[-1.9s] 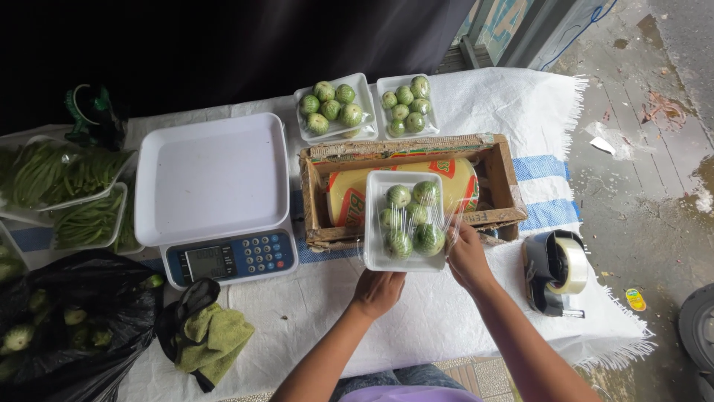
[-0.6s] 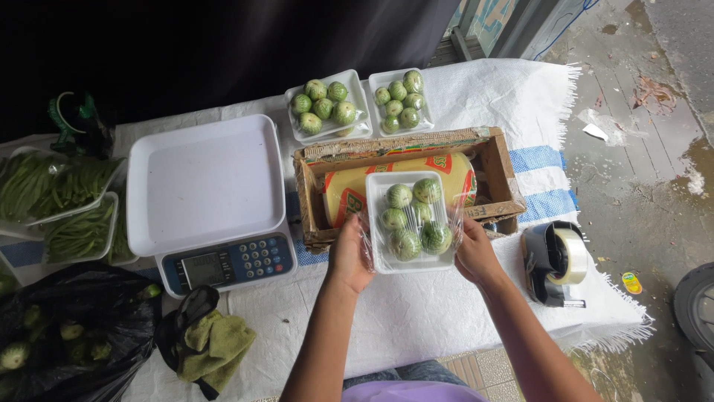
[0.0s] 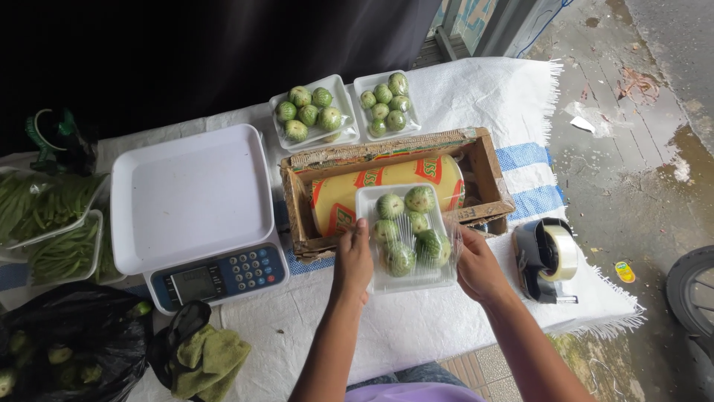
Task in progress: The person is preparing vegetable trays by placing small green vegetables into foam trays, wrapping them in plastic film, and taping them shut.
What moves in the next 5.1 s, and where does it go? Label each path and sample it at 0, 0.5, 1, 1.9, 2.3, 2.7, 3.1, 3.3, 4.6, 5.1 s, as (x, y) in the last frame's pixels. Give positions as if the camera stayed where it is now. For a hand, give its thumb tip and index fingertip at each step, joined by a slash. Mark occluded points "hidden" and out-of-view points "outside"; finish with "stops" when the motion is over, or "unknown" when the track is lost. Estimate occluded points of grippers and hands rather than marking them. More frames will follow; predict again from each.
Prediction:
white foam tray of green eggplants: (405, 237) (410, 282) (407, 286) (405, 282) (409, 283) (408, 279) (413, 291) (415, 303) (412, 296) (410, 297)
blue utility knife: hidden hidden (477, 293) (477, 293) (477, 293) (477, 293) (477, 293) (477, 293) (447, 265) (398, 244)
yellow Bliss plastic film roll: (387, 190) (384, 195) (384, 195) (384, 195) (384, 195) (384, 195) (383, 199) (381, 203) stops
left hand: (361, 218)/(367, 225) (365, 271)/(379, 273) (362, 279)/(379, 288) (362, 276)/(380, 278) (366, 275)/(382, 283) (366, 275)/(382, 279) (371, 287)/(384, 303) (372, 300)/(388, 295) (374, 300)/(387, 311) (372, 300)/(381, 316)
right hand: (439, 229)/(423, 224) (451, 279)/(430, 262) (467, 258)/(467, 262) (471, 298)/(453, 303) (429, 290)/(419, 291) (460, 247)/(436, 261) (469, 279)/(437, 278) (467, 297)/(441, 289) (480, 261)/(470, 241) (413, 229)/(405, 218)

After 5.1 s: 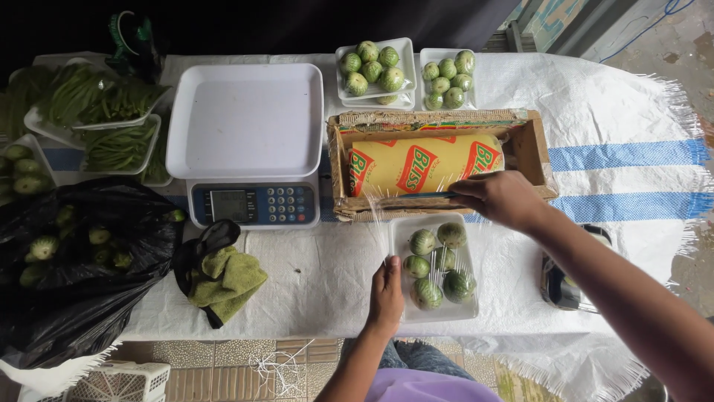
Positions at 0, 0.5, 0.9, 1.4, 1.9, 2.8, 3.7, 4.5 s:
white foam tray of green eggplants: (433, 267) (421, 270) (425, 298) (432, 334) (441, 373) outside outside outside
blue utility knife: (452, 195) (582, 212) (533, 259) (502, 286) stops
left hand: (395, 260)/(400, 278) (387, 263)/(400, 271) (386, 289)/(388, 280) (389, 321)/(391, 309) (398, 363)/(394, 345) (394, 364)/(389, 345) (424, 358)/(404, 372) (421, 345)/(439, 344)
right hand: (454, 200)/(448, 189) (592, 226)/(588, 211) (544, 270)/(554, 294) (506, 293)/(511, 270) (509, 296)/(479, 300) (471, 327)/(447, 338) (474, 339)/(450, 359) (479, 330)/(453, 348)

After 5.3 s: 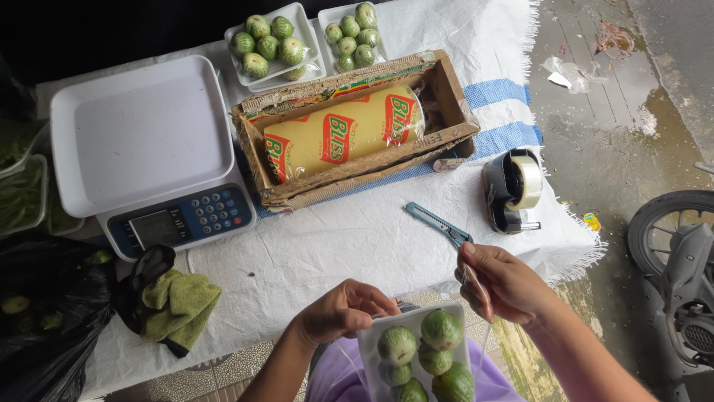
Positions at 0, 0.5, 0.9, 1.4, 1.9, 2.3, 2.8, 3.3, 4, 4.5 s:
white foam tray of green eggplants: (417, 361) (412, 356) (409, 364) (405, 370) (406, 368) (416, 363) (418, 360) (421, 359) (420, 353) (411, 349)
left hand: (370, 324)/(395, 318) (365, 326)/(391, 319) (382, 318)/(385, 313) (406, 313)/(397, 318) (406, 301)/(402, 305) (370, 255)/(394, 303) (392, 296)/(382, 310) (403, 319)/(409, 325) (445, 307)/(425, 304) (439, 341)/(408, 298)
right hand: (463, 248)/(479, 291) (396, 296)/(390, 320) (403, 305)/(397, 326) (401, 311)/(393, 325) (410, 320)/(401, 329) (416, 324)/(405, 329) (415, 327)/(403, 326) (424, 332)/(411, 327) (425, 320)/(419, 324) (422, 288)/(398, 302)

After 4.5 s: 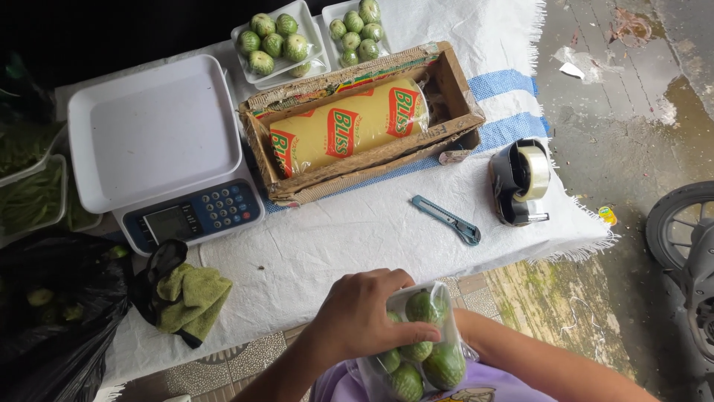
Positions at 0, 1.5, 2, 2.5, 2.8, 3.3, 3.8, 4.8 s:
white foam tray of green eggplants: (413, 345) (417, 333) (414, 337) (407, 337) (408, 338) (412, 275) (402, 244) (431, 311)
left hand: (438, 336)/(410, 295) (420, 271)/(408, 277) (428, 259)/(416, 264) (442, 306)/(454, 305) (416, 323)/(427, 320) (396, 223)/(404, 227) (386, 221)/(386, 222) (374, 354)/(384, 339)
right hand: (425, 285)/(401, 299) (457, 277)/(430, 301) (475, 299)/(434, 316) (458, 294)/(434, 320) (472, 286)/(438, 296) (441, 216)/(420, 246) (473, 145)/(442, 156) (504, 271)/(443, 277)

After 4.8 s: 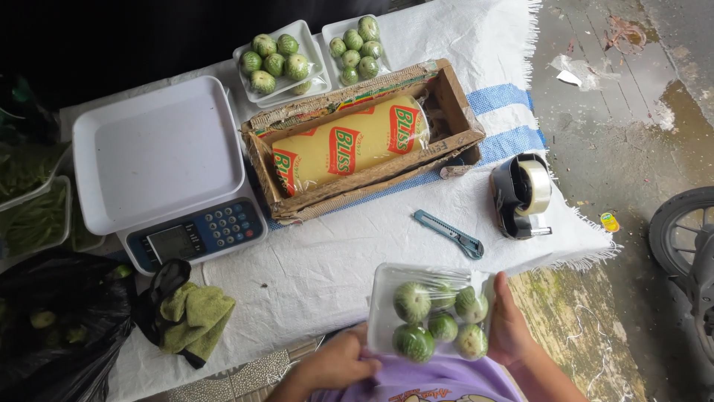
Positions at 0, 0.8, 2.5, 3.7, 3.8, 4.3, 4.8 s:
white foam tray of green eggplants: (432, 314) (430, 363) (432, 344) (406, 326) (408, 334) (407, 355) (407, 362)
left hand: (377, 357)/(386, 343) (411, 284)/(401, 287) unknown
right hand: (502, 273)/(443, 280) (490, 312)/(445, 319) (498, 296)/(443, 304) (457, 270)/(409, 284) (458, 274)/(412, 295) (453, 292)/(405, 315) (455, 299)/(405, 323)

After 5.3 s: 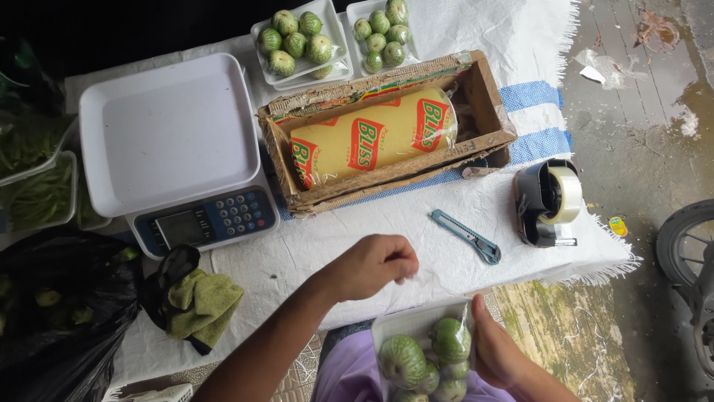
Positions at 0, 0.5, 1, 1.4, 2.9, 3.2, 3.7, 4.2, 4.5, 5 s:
white foam tray of green eggplants: (424, 357) (425, 355) (420, 357) (420, 348) hidden (433, 343) (428, 334) (452, 239) (440, 240) (451, 263)
left hand: (410, 270)/(409, 275) (393, 243)/(400, 290) (435, 266)/(420, 278) (454, 237)/(445, 259) (379, 257)/(402, 257) (413, 280)/(429, 290) (401, 266)/(417, 282) (464, 286)/(416, 217) (395, 243)/(415, 223) (405, 262)/(423, 236)
right hand: (476, 296)/(423, 310) (481, 297)/(430, 321) (480, 310)/(424, 318) (474, 307)/(419, 310) unknown

